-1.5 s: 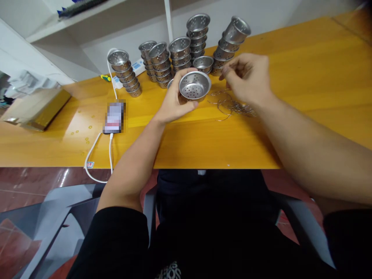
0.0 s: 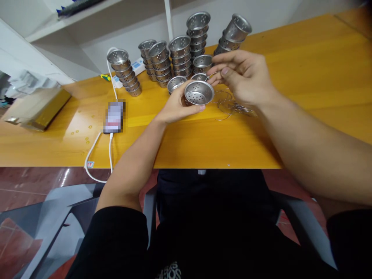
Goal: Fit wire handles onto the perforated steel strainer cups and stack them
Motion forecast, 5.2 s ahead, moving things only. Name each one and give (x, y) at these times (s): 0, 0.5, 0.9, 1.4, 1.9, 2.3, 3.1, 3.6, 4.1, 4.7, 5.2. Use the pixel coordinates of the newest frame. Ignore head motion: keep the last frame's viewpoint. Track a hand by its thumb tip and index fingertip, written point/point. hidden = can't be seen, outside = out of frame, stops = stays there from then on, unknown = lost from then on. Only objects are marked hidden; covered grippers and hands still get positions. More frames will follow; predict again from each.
perforated steel strainer cup: (198, 94) (198, 94) (190, 83) (192, 85) (191, 85) (189, 83) (200, 97) (198, 99) (195, 93) (197, 96) (198, 98)
curved wire handle: (208, 77) (209, 82) (215, 105) hidden hidden hidden hidden hidden hidden hidden hidden
curved wire handle: (223, 119) (223, 119) (223, 119) (218, 121) (226, 94) (222, 91) (211, 78) (201, 92) (210, 85) (216, 86) (224, 79)
left hand: (202, 113)/(203, 86) (200, 112)/(202, 84) (196, 95)/(192, 71) (198, 100)/(194, 74) (197, 100)/(193, 77) (193, 99)/(186, 66) (201, 116)/(208, 91) (202, 116)/(203, 91) (201, 110)/(198, 84) (202, 114)/(201, 89) (201, 117)/(203, 88)
right hand: (213, 70)/(212, 62) (203, 85)/(205, 86) (212, 107)/(214, 104) (220, 128)/(224, 121) (232, 97)/(227, 96) (232, 94)/(229, 93) (215, 67)/(223, 64) (206, 91)/(205, 93) (207, 84)/(210, 87) (217, 88)/(218, 87) (227, 81)/(221, 77)

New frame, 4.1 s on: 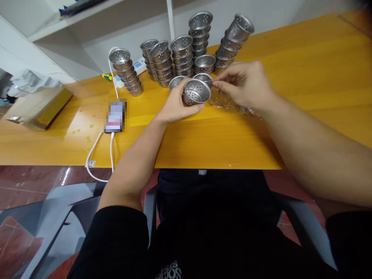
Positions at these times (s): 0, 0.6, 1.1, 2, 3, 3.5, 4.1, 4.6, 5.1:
perforated steel strainer cup: (196, 93) (198, 96) (200, 97) (201, 89) (201, 91) (201, 92) (200, 91) (196, 89) (190, 84)
curved wire handle: (212, 85) (217, 86) (226, 79) (208, 77) (210, 85) (207, 92) (205, 91) (200, 89) hidden
left hand: (203, 110)/(200, 84) (203, 114)/(202, 89) (203, 117)/(204, 88) (203, 103)/(202, 76) (209, 101)/(203, 81) (210, 107)/(206, 80) (208, 107)/(204, 79) (204, 105)/(199, 73) (196, 99)/(190, 69)
right hand: (209, 84)/(212, 86) (219, 88)/(219, 87) (228, 80)/(223, 77) (205, 83)/(207, 83) (209, 81)/(207, 84) (214, 94)/(214, 90) (205, 97)/(206, 89) (202, 100)/(201, 94) (206, 90)/(204, 76)

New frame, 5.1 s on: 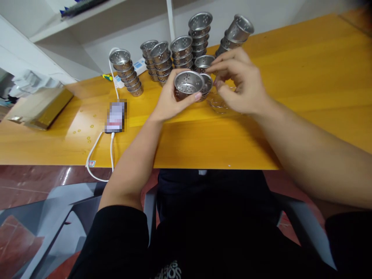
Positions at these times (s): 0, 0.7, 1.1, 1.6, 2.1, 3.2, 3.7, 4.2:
perforated steel strainer cup: (189, 84) (164, 99) (162, 99) stops
perforated steel strainer cup: (120, 59) (120, 59) (120, 59) (120, 59) hidden (201, 74) (178, 70) (180, 72)
perforated steel strainer cup: (124, 67) (124, 67) (124, 67) (124, 67) hidden (215, 78) (237, 66) (227, 77)
left hand: (195, 99)/(190, 70) (167, 110)/(162, 95) (168, 108)/(161, 90) (145, 79)/(134, 67) unknown
right hand: (205, 91)/(203, 77) (212, 79)/(213, 79) (213, 80)/(213, 82) (214, 79)/(214, 81) (211, 81)/(212, 83) (199, 102)/(202, 66) (226, 83)/(242, 58) (218, 90)/(229, 75)

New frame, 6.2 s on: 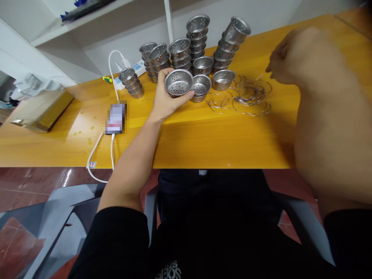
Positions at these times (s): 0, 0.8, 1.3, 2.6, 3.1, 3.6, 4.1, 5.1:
perforated steel strainer cup: (178, 83) (185, 86) (189, 85) (198, 91) (201, 93) (202, 94) (195, 93) (194, 90)
curved wire handle: (266, 75) (217, 73) (208, 78) (206, 82) (205, 85) (204, 85) (202, 92) (203, 87)
left hand: (190, 97)/(178, 66) (197, 99)/(184, 71) (193, 100)/(188, 73) (197, 109)/(197, 82) (202, 108)/(199, 76) (208, 111)/(201, 79) (202, 104)/(199, 85) (200, 104)/(193, 78)
right hand: (273, 62)/(264, 66) (211, 79)/(211, 76) (204, 80)/(207, 78) (208, 82)/(209, 84) (204, 85)/(204, 85) (196, 85)/(204, 84) (209, 98)/(208, 93) (202, 88)/(202, 85)

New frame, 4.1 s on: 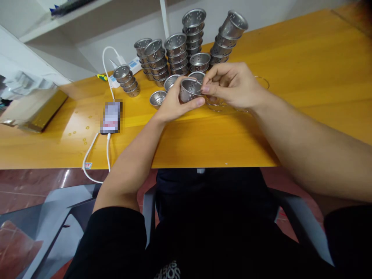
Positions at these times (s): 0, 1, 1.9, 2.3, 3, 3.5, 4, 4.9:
perforated steel strainer cup: (191, 91) (190, 87) (190, 85) (172, 78) (154, 93) (154, 91) (149, 89) (149, 89)
perforated steel strainer cup: (221, 75) (221, 75) (221, 75) (221, 75) (221, 75) (221, 75) (220, 73) (167, 70)
left hand: (199, 102)/(196, 82) (197, 102)/(189, 76) (197, 103)/(192, 72) (182, 89)/(169, 59) (161, 103)/(156, 85) (159, 99)/(154, 83) (160, 86)/(150, 68) (181, 81)/(160, 48)
right hand: (205, 95)/(205, 91) (198, 86)/(199, 82) (194, 103)/(189, 95) (219, 68)/(215, 56) (229, 64)/(219, 63) (236, 62)/(229, 61) (223, 82)/(221, 81) (216, 88)/(213, 76)

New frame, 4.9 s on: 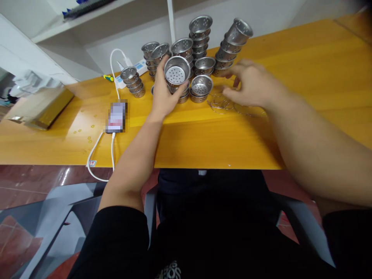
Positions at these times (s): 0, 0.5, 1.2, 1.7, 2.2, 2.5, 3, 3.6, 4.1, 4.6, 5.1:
perforated steel strainer cup: (177, 72) (168, 72) (182, 93) (186, 101) (178, 97) (182, 98) (187, 90) (192, 92) (204, 95) (198, 95) (200, 94)
short stack of steel strainer cups: (183, 95) (183, 95) (183, 95) (177, 82) stops
short stack of steel strainer cups: (201, 88) (201, 88) (201, 88) (199, 84) (198, 80) stops
curved wire handle: hidden (219, 96) (223, 83) (199, 98) (202, 93) (205, 91) (211, 81) (203, 83) (202, 89) (201, 93) (201, 96)
left hand: (186, 83)/(167, 52) (179, 80)/(158, 53) (190, 100)/(187, 90) (195, 111)/(189, 99) (183, 99)/(182, 95) (188, 105)/(185, 96) (196, 105)/(188, 81) (204, 106)/(193, 81) (211, 110)/(200, 85) (206, 101)/(200, 89) (207, 108)/(200, 84)
right hand: (220, 91)/(218, 79) (226, 97)/(223, 99) (232, 85)/(226, 82) (198, 109)/(201, 105) (204, 102)/(204, 100) (205, 99)/(205, 98) (207, 82)/(213, 84) (201, 85)/(208, 88) (196, 89)/(204, 91) (201, 95)/(204, 93) (199, 97)/(207, 92)

